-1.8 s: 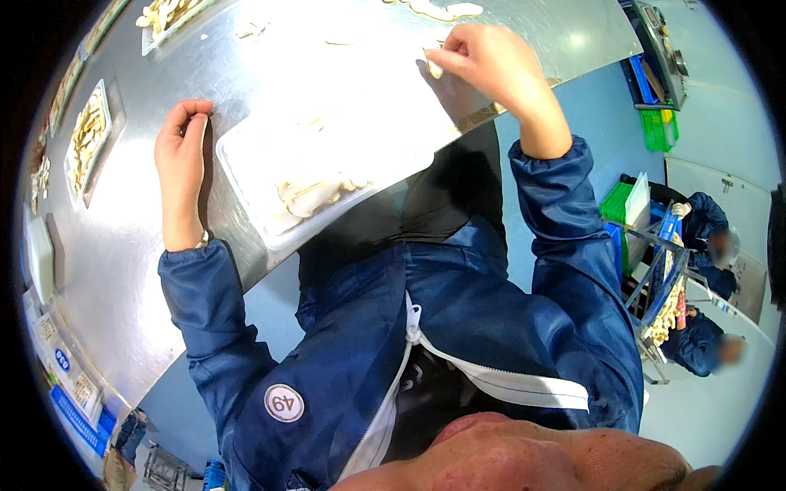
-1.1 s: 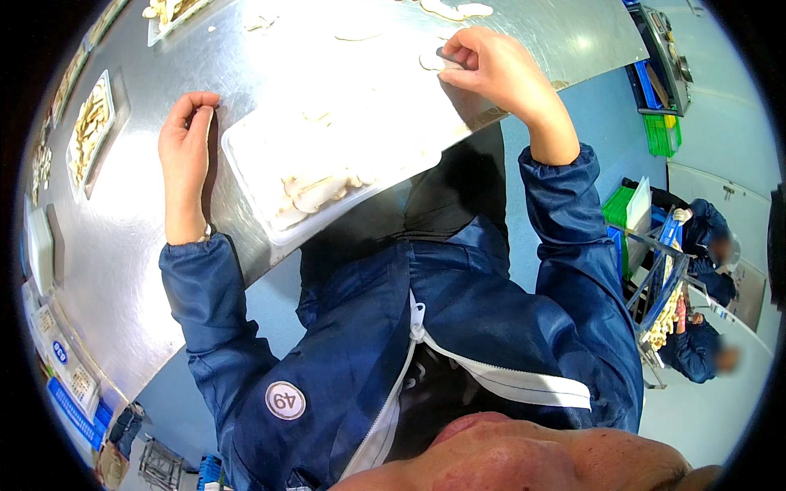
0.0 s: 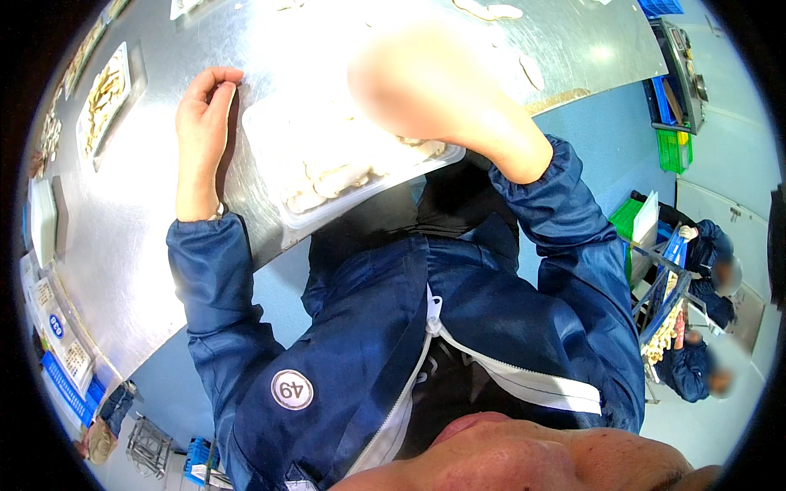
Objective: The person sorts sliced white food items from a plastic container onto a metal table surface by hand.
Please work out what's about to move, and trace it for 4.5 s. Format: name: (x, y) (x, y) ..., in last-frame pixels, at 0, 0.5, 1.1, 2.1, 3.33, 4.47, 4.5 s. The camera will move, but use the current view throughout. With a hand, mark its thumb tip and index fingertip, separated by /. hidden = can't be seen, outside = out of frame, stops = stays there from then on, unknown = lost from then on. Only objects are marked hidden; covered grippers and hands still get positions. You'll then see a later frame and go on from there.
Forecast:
white mushroom slice: hidden (486, 36) (486, 36) hidden (473, 40) (456, 43) (456, 42)
right hand: (384, 98)/(390, 90) (501, 31)/(506, 22) (520, 79)/(528, 65) (392, 120)/(383, 100) (492, 30)/(492, 18) (462, 53)/(479, 39) (462, 54)/(478, 40)

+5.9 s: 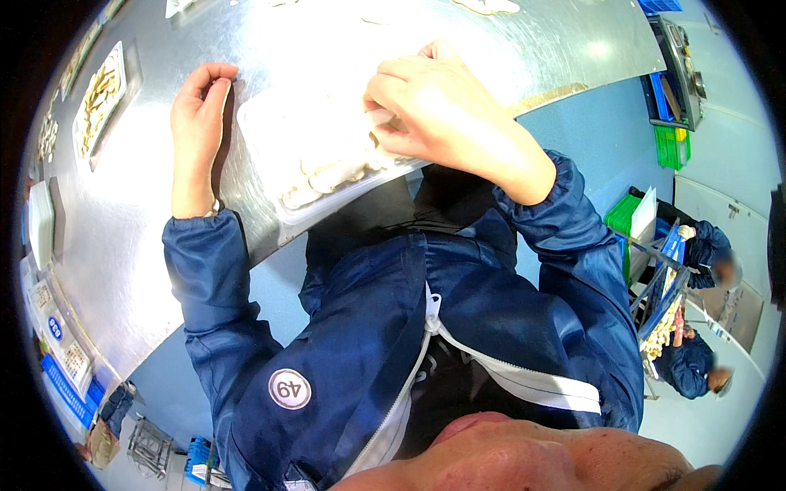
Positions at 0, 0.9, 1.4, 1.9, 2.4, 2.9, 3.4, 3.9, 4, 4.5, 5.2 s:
white mushroom slice: (501, 6) hidden hidden (507, 8) (498, 30) (505, 35) (395, 128) (392, 126) hidden hidden hidden
white mushroom slice: (472, 5) (465, 0) (468, 24) stops
right hand: (382, 126)/(379, 98) (482, 6)/(493, 10) (495, 17)/(504, 14) (510, 12)/(508, 2) (509, 37)/(514, 23) (510, 44)/(516, 32) (401, 137)/(405, 123) (395, 139)/(381, 115) (406, 101)/(399, 74) (400, 23)/(406, 12) (409, 18)/(414, 5)

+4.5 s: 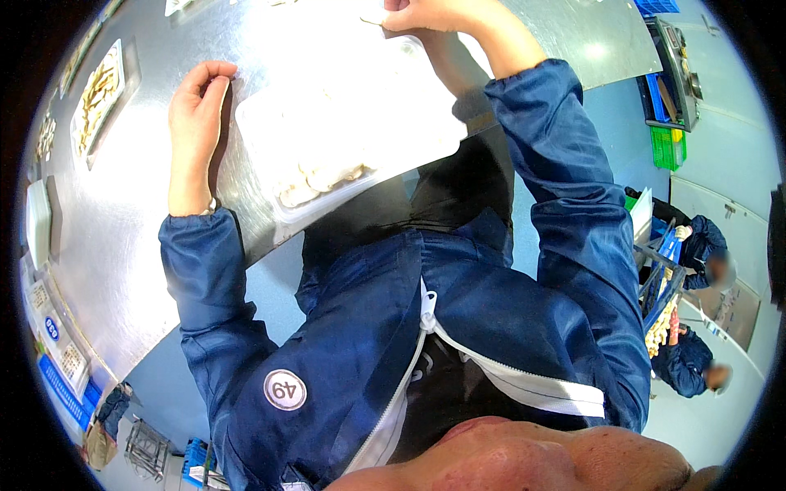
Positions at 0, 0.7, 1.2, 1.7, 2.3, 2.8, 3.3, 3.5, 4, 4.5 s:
white mushroom slice: (463, 24) (463, 24) (463, 24) (463, 24) (463, 24) (454, 22) (422, 98) (392, 143) (384, 150) hidden
white mushroom slice: (376, 17) (390, 14) (408, 13) (370, 139) hidden hidden hidden hidden hidden hidden
left hand: (222, 78)/(230, 72) (219, 79)/(229, 73) (225, 76)/(234, 69) (220, 77)/(230, 69) (220, 77)/(229, 71) (220, 78)/(229, 71) (222, 76)/(230, 70) (221, 76)/(230, 69) (220, 78)/(229, 70) (202, 122)/(206, 104)
right hand: (396, 23)/(403, 13) (405, 19)/(410, 6) (413, 12)/outside (388, 150)/(383, 132) (418, 106)/(423, 80) (474, 26)/(485, 23) (445, 99)/(445, 78) (409, 155)/(403, 135) (389, 135)/(364, 106) (443, 100)/(452, 84)

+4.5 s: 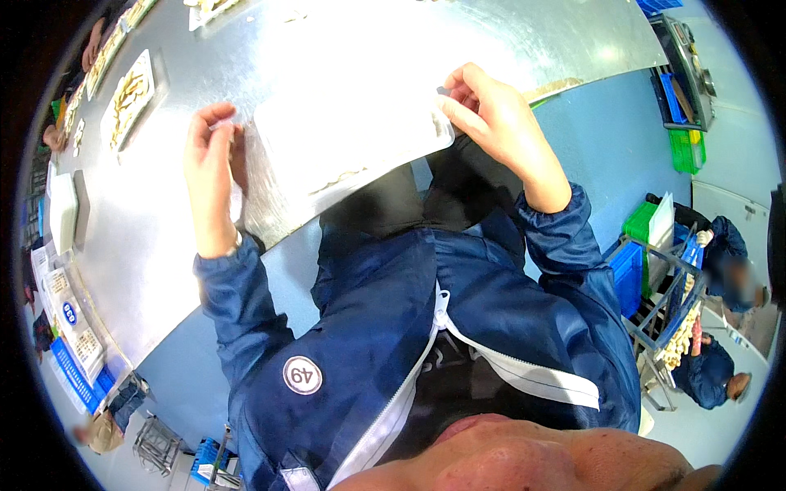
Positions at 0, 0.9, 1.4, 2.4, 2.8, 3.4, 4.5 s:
white mushroom slice: hidden outside outside (416, 26) (355, 79) (354, 72) hidden
left hand: (226, 125)/(230, 110) (233, 205)/(223, 186) (243, 213)/(236, 196) stops
right hand: (443, 101)/(452, 86) (439, 40)/(444, 33) outside (440, 32)/(445, 21) (389, 68)/(401, 66) (386, 71)/(400, 66) outside

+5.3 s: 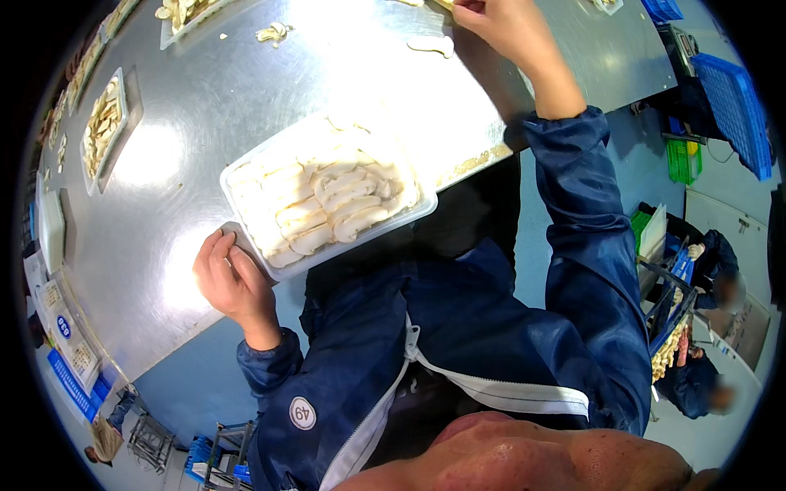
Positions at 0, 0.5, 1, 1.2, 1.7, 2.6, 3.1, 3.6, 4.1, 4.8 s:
white mushroom slice: (431, 44) (431, 44) (431, 44) (431, 44) (431, 44) (431, 44) (429, 44) (426, 44) (424, 44) (430, 68)
white mushroom slice: (445, 4) (450, 25) (450, 25) (450, 25) (450, 25) (445, 23) (373, 116) (363, 119) hidden hidden
white mushroom slice: hidden hidden hidden (470, 25) (497, 54) (486, 55) stops
right hand: (456, 11)/(465, 15) (463, 5)/outside (491, 10)/(504, 9) (469, 25)/(476, 16) (486, 44)/(491, 31) (451, 31)/(463, 19) (386, 121)/(382, 98) (369, 127)/(374, 107) (459, 46)/(463, 33) (433, 52)/(460, 51)

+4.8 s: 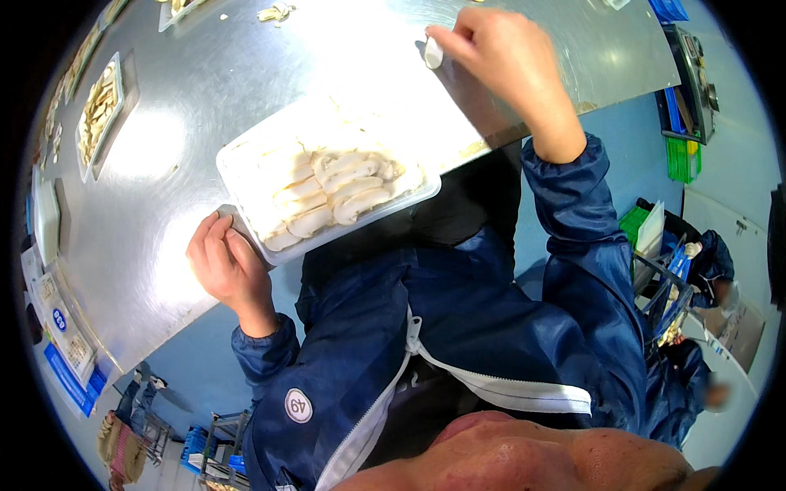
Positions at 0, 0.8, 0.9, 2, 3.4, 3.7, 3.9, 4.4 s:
white mushroom slice: (434, 53) (385, 96) (377, 104) hidden hidden hidden hidden hidden
white mushroom slice: hidden hidden hidden hidden (423, 15) (428, 15) (401, 88) (383, 132)
right hand: (437, 36)/(465, 37) (422, 92)/(426, 74) (415, 102)/(416, 85) outside (439, 14)/(447, 8) (435, 21)/(454, 10) (411, 87)/(416, 67) (396, 136)/(398, 123)

